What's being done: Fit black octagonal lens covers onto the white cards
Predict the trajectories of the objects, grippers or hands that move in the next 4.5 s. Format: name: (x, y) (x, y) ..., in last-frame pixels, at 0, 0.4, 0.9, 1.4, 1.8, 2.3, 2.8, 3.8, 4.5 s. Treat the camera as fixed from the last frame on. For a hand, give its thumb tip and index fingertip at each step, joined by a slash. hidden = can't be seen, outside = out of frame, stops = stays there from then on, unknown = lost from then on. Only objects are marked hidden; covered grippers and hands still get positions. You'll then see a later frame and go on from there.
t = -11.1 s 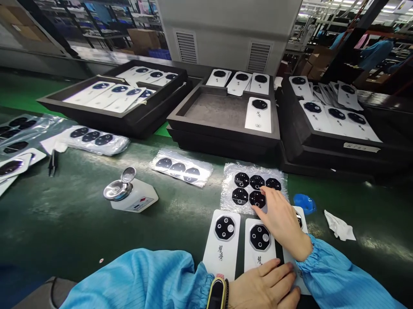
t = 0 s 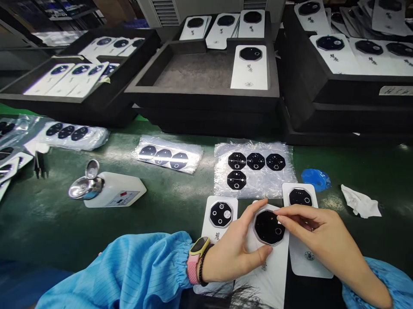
right hand: (276, 214)/(269, 214) (276, 215)/(269, 217) (276, 214)/(269, 216) (277, 212)/(270, 218) (277, 212)/(270, 221) (281, 214)/(269, 217) (288, 222)/(265, 220) (273, 222)/(283, 241) (278, 224)/(288, 241)

